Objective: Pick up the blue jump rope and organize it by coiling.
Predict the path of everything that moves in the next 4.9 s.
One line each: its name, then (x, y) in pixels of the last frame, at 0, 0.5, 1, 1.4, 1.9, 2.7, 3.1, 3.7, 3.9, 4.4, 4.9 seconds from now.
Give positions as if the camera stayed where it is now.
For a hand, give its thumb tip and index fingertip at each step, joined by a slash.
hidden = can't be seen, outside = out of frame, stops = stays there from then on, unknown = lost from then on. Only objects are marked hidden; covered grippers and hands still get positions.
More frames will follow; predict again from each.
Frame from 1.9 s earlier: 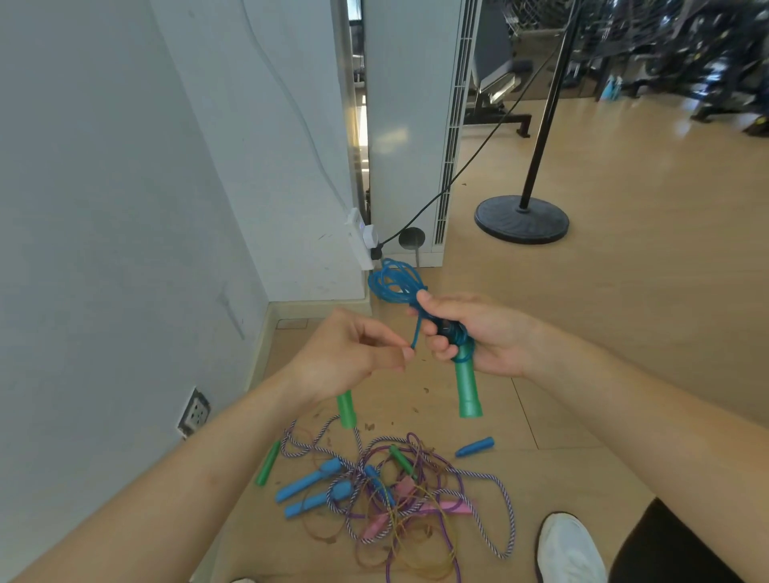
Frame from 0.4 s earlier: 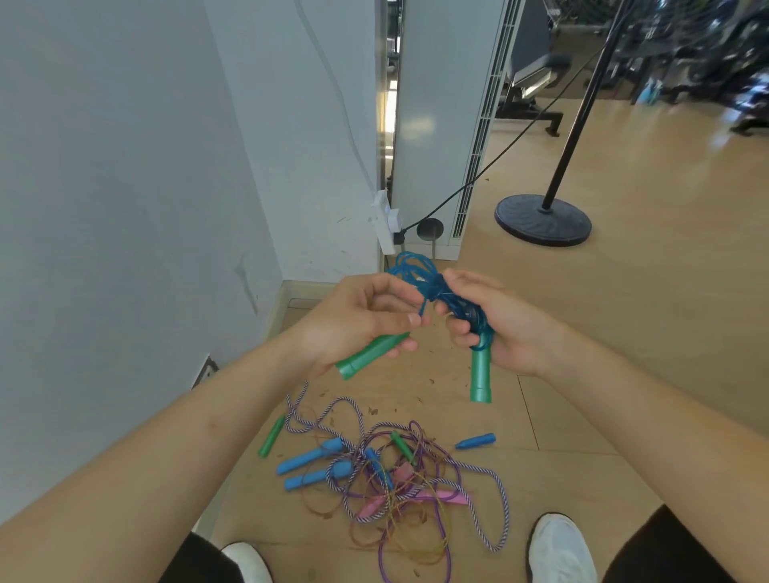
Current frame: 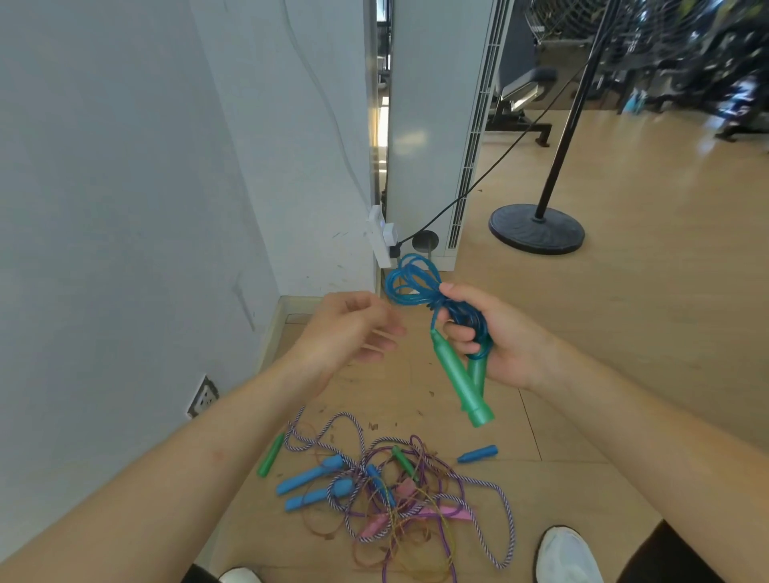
blue jump rope with green handles: (440, 303) (427, 315) (423, 320) (425, 317) (427, 316) (423, 323) (427, 319) (426, 333) (423, 332) (445, 303) (453, 303)
left hand: (392, 316)/(401, 318) (396, 314)/(399, 303) (406, 295)/(404, 297) (388, 286)/(397, 290) (389, 280)/(398, 269) (408, 298)/(415, 301) (405, 300)/(412, 276) (416, 320)/(421, 285) (408, 322)/(414, 281) (438, 363)/(438, 335) (375, 281)/(377, 284)
right hand: (438, 290)/(442, 308) (425, 310)/(415, 300) (420, 314)/(405, 307) (423, 306)/(402, 302) (423, 307)/(403, 300) (415, 324)/(405, 320) (420, 320)/(411, 317) (419, 333)/(427, 330) (413, 326)/(416, 325) (438, 293)/(451, 298) (451, 299)/(457, 302)

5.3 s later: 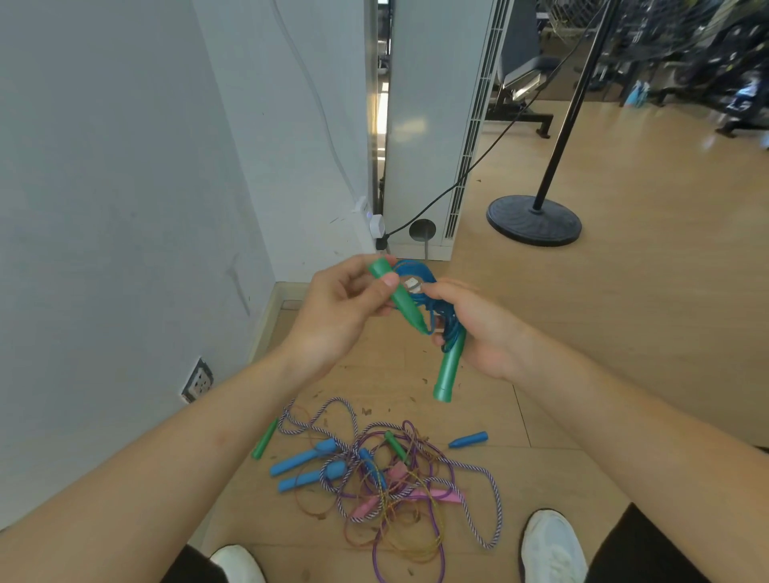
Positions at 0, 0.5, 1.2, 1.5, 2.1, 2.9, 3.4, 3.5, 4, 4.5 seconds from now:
blue jump rope with green handles: (433, 308) (424, 300) (409, 304) (411, 319) (410, 309) (412, 307) (444, 279) (450, 274) (427, 304) (402, 307)
left hand: (391, 276)/(394, 265) (382, 259)/(391, 246) (382, 289)/(383, 255) (373, 316)/(381, 292) (374, 291)/(376, 284) (374, 275)/(368, 290) (334, 266)/(340, 270) (348, 280)/(352, 281) (405, 284)/(404, 265) (366, 268)/(379, 256)
right hand: (417, 290)/(413, 293) (406, 278)/(395, 279) (392, 304)/(384, 297) (391, 325)/(389, 314) (390, 320)/(394, 295) (410, 306)/(404, 296) (442, 263)/(421, 264) (449, 258)/(424, 263) (419, 281)/(397, 288) (385, 335)/(378, 300)

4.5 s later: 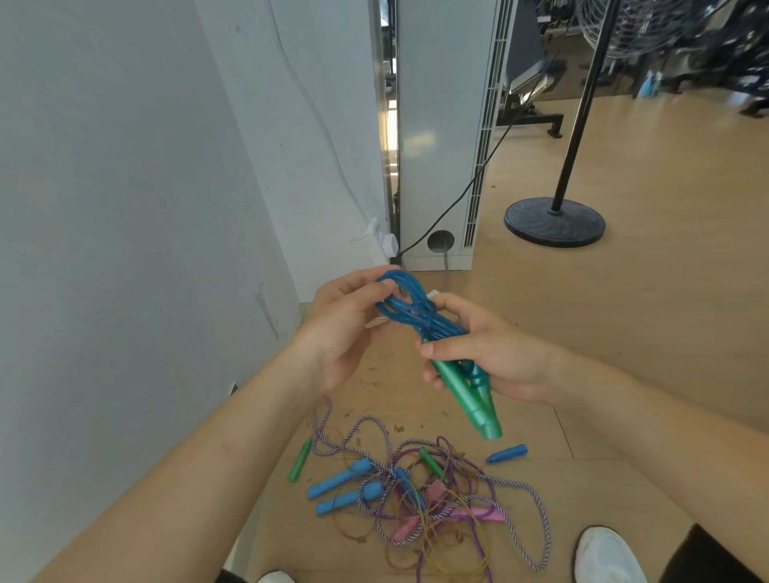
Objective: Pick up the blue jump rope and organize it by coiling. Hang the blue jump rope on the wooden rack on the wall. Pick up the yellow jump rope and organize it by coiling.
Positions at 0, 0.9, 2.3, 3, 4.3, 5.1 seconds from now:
blue jump rope with green handles: (433, 325) (394, 319) hidden hidden hidden hidden
yellow jump rope with blue handles: (449, 539) (449, 539) hidden hidden (441, 523) (424, 513)
left hand: (393, 289)/(405, 275) (360, 271)/(374, 261) unknown
right hand: (418, 354)/(407, 319) (390, 301)/(374, 289) unknown

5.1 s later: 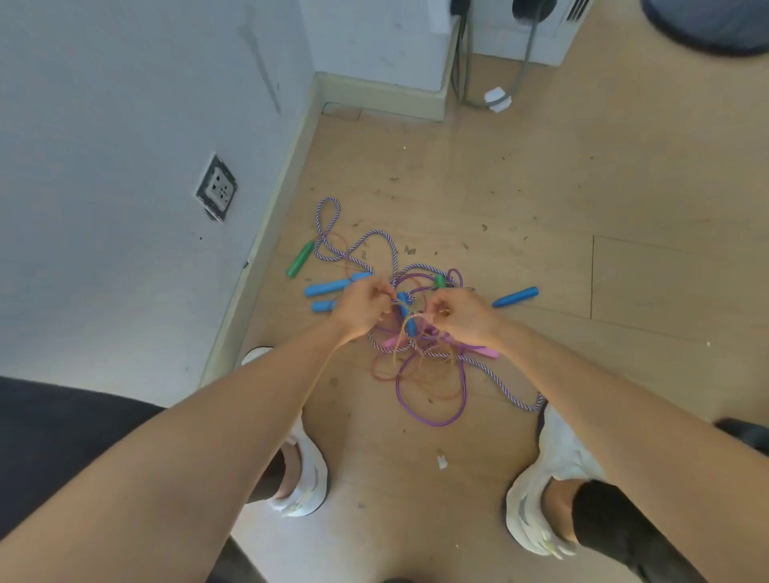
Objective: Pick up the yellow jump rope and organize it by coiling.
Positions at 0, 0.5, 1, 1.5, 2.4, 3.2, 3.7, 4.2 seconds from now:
yellow jump rope with blue handles: (416, 334) (453, 178) (548, 1) outside (391, 40) (404, 66) (500, 42) outside
left hand: (378, 303)/(391, 300) (427, 229)/(438, 155) (443, 148)/(449, 164) outside outside outside (388, 86)/(347, 118) (465, 155)/(460, 167)
right hand: (430, 316)/(429, 322) (470, 103)/(474, 107) outside (482, 169)/(470, 150) (391, 222)/(381, 205) (497, 62)/(489, 96) outside outside

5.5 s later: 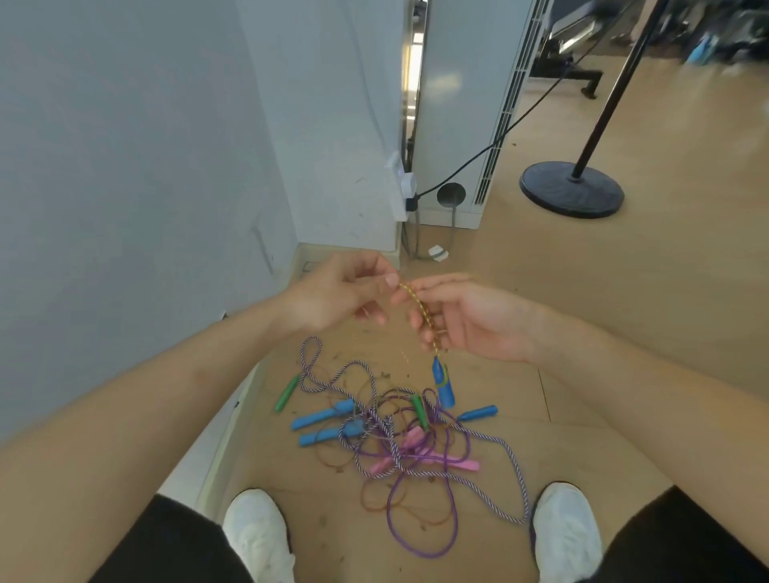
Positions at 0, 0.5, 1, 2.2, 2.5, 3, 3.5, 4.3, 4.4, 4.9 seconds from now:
yellow jump rope with blue handles: (421, 310) (413, 283) (433, 259) (436, 325) (463, 344) (533, 236) (513, 277) (447, 301) (433, 310) (516, 255)
left hand: (396, 280)/(395, 287) (389, 264)/(391, 275) (383, 266)/(386, 282) (415, 302)/(406, 307) (421, 326)/(410, 322) (354, 262)/(345, 272) (382, 287)/(370, 295) (414, 252)/(412, 277) (405, 245)/(406, 272) (367, 244)/(364, 256)
right hand: (416, 300)/(390, 306) (419, 285)/(410, 305) (465, 217)/(464, 231) (420, 301)/(413, 312) (419, 315)/(425, 335) (570, 188)/(575, 194) (523, 213)/(516, 216) (432, 271)/(424, 288) (426, 276)/(417, 297) (554, 240)/(556, 228)

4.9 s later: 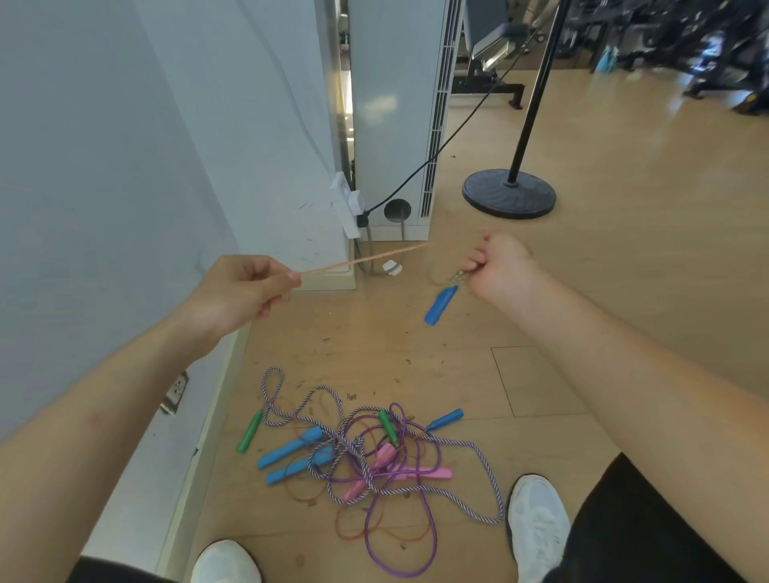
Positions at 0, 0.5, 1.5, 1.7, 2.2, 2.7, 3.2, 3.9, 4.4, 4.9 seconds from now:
yellow jump rope with blue handles: (442, 267) (432, 289) (393, 267) (457, 264) (424, 286) (366, 335) (421, 258) (403, 301) (371, 335) (365, 332)
left hand: (298, 273)/(298, 285) (328, 298)/(321, 313) (325, 277)/(321, 298) (295, 272)/(296, 281) (329, 305)/(317, 319) (339, 294)/(328, 305) (300, 272)/(294, 287) (348, 322)/(339, 337) (343, 288)/(331, 284) (356, 288)/(362, 307)
right hand: (478, 248)/(476, 237) (427, 245)/(416, 255) (414, 221)/(417, 233) (486, 227)/(490, 221) (422, 247)/(412, 249) (347, 307)/(338, 317) (443, 226)/(446, 228) (393, 257)/(393, 274) (354, 296)/(361, 314) (357, 281)/(366, 305)

